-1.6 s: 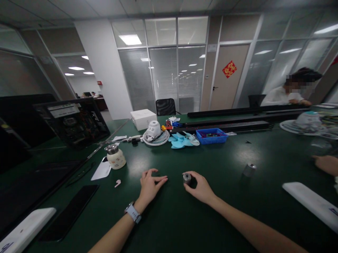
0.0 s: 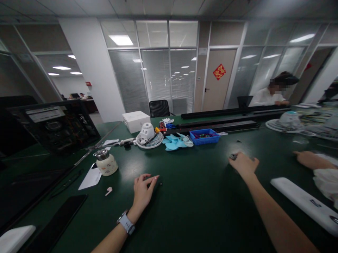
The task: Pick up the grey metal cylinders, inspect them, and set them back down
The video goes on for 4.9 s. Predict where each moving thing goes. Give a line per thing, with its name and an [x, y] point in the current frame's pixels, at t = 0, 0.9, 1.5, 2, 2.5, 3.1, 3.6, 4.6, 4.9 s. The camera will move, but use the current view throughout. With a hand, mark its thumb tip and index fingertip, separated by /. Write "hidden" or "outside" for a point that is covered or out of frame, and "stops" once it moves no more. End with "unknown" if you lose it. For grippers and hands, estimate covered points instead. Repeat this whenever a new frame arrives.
grey metal cylinder: [240, 168] [240, 168] [240, 168] [240, 168] [240, 166] [175, 180] [176, 180] [188, 172] [190, 174]
tiny metal insert: [161, 184] [182, 166] [235, 154] [234, 154] hidden hidden hidden hidden hidden
tiny metal insert: hidden hidden hidden hidden hidden hidden [176, 175] [162, 184] [162, 184]
left hand: [156, 178]/[157, 176] [152, 176]/[151, 174] [153, 177]/[151, 175] [154, 177]/[151, 175] [154, 178]/[151, 174] [166, 181]/[166, 176] [172, 173]/[173, 172] [155, 177]/[157, 174] [156, 177]/[158, 174]
right hand: [230, 158]/[235, 158] [185, 167]/[184, 166] [237, 154]/[236, 154] [235, 154]/[236, 155] [236, 168]/[239, 164] [173, 188]/[173, 169] [175, 186]/[175, 179] [189, 169]/[182, 168] [189, 168]/[183, 168]

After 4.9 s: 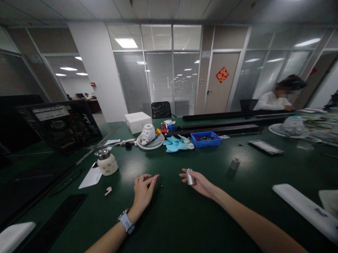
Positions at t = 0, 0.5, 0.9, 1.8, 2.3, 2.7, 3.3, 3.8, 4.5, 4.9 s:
grey metal cylinder: [234, 164] [234, 164] [234, 164] [234, 164] [234, 164] [214, 163] [171, 182] [171, 180] [179, 179] [234, 160]
grey metal cylinder: [190, 177] [240, 172] stops
tiny metal insert: [162, 186] [162, 186] [162, 186] [243, 165] hidden hidden hidden hidden hidden hidden
left hand: [155, 179]/[158, 176] [156, 179]/[158, 178] [154, 177]/[155, 176] [155, 178]/[154, 178] [155, 178]/[155, 178] [156, 178]/[155, 177] [167, 179]/[168, 176] [156, 181]/[156, 179] [150, 174]/[153, 173] [151, 174]/[153, 173]
right hand: [189, 171]/[183, 170] [236, 173]/[235, 168] [172, 190]/[171, 179] [244, 165]/[246, 166] [232, 162]/[242, 158] [210, 162]/[211, 157] [164, 190]/[165, 172] [169, 186]/[168, 172] [178, 179]/[177, 171] [229, 157]/[235, 156]

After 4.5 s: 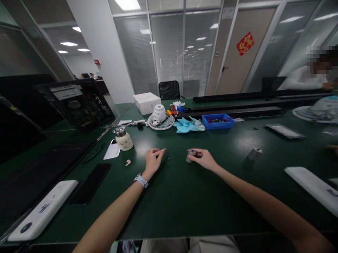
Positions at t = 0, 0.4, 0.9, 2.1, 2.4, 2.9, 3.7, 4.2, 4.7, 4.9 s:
grey metal cylinder: [191, 156] [247, 141] stops
grey metal cylinder: [255, 154] [255, 154] [255, 154] [255, 154] [255, 154] [255, 154] [255, 154] [254, 154] [188, 154] [185, 155]
tiny metal insert: [168, 159] [168, 159] [168, 159] [246, 138] [247, 138] hidden hidden hidden hidden hidden
left hand: [163, 151]/[165, 150] [164, 151]/[166, 150] [160, 148]/[162, 147] [160, 149]/[162, 150] [160, 150]/[162, 151] [165, 153]/[165, 153] [166, 154]/[166, 154] [167, 155]/[167, 153] [187, 157]/[186, 150] [185, 155]/[186, 150]
right hand: [190, 156]/[188, 150] [242, 139]/[248, 138] [187, 155]/[187, 146] [250, 139]/[249, 138] [250, 139]/[249, 140] [243, 144]/[255, 130] [240, 148]/[266, 142] [250, 154]/[257, 156] [187, 159]/[185, 154] [185, 159]/[182, 153]

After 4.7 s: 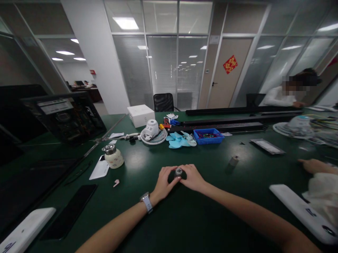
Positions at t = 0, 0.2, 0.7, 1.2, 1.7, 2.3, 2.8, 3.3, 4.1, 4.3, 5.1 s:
grey metal cylinder: [178, 173] [176, 174] [176, 171] [179, 170] [213, 167] [237, 169] stops
tiny metal insert: [178, 170] [176, 171] [171, 164] [166, 174] [166, 174] [166, 174] [186, 166] [238, 164] [239, 166] [239, 166] hidden
left hand: [177, 177]/[177, 168] [176, 174]/[177, 169] [169, 167]/[170, 165] [159, 169]/[160, 165] [149, 167]/[152, 169] [151, 167]/[153, 169] [152, 171]/[153, 172] [154, 171]/[155, 172] stops
right hand: [178, 178]/[176, 172] [176, 178]/[173, 171] [175, 176]/[174, 170] [176, 175]/[178, 164] [210, 169]/[211, 165] [183, 176]/[181, 168] [189, 167]/[187, 165] [239, 167]/[239, 166] [241, 168]/[242, 167] [240, 167]/[241, 167] [234, 152]/[235, 150]

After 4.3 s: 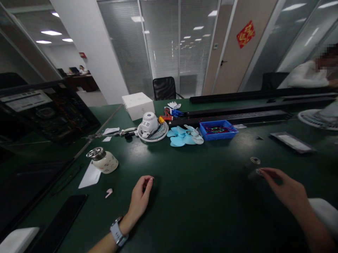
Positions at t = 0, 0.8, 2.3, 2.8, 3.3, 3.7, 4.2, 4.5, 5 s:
grey metal cylinder: [252, 164] [251, 159] [176, 174] [183, 172] [224, 156] [250, 161] [249, 163] stops
tiny metal insert: hidden hidden hidden [162, 175] [162, 175] [162, 175] [162, 175] [161, 176] [250, 154]
left hand: [152, 180]/[153, 179] [152, 181]/[153, 179] [161, 175]/[160, 168] [147, 167]/[148, 166] [149, 167]/[150, 166] [150, 167]/[150, 166] stops
right hand: [260, 173]/[261, 171] [253, 153]/[254, 150] [173, 182]/[172, 168] [182, 169]/[178, 164] [223, 158]/[223, 149] [248, 160]/[250, 157] [169, 181]/[168, 171] [163, 179]/[162, 176] [252, 154]/[252, 153]

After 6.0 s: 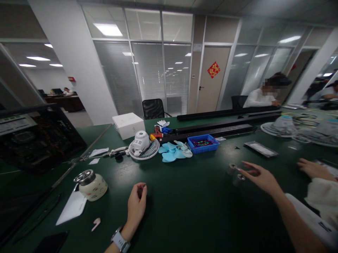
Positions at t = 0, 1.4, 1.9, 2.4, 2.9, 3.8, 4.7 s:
grey metal cylinder: [239, 180] [168, 194] [169, 193] [233, 173] [233, 177] stops
tiny metal insert: hidden [161, 190] [159, 194] [156, 198] [156, 198] [231, 171] [234, 172]
left hand: [147, 186]/[145, 185] [159, 191]/[160, 188] [155, 193]/[156, 185] [140, 186]/[146, 187] [137, 186]/[138, 185] stops
right hand: [239, 171]/[241, 163] [167, 201]/[165, 192] [166, 202]/[166, 190] [228, 174]/[230, 168] [190, 189]/[189, 179] [233, 173]/[233, 170] [235, 174]/[236, 173]

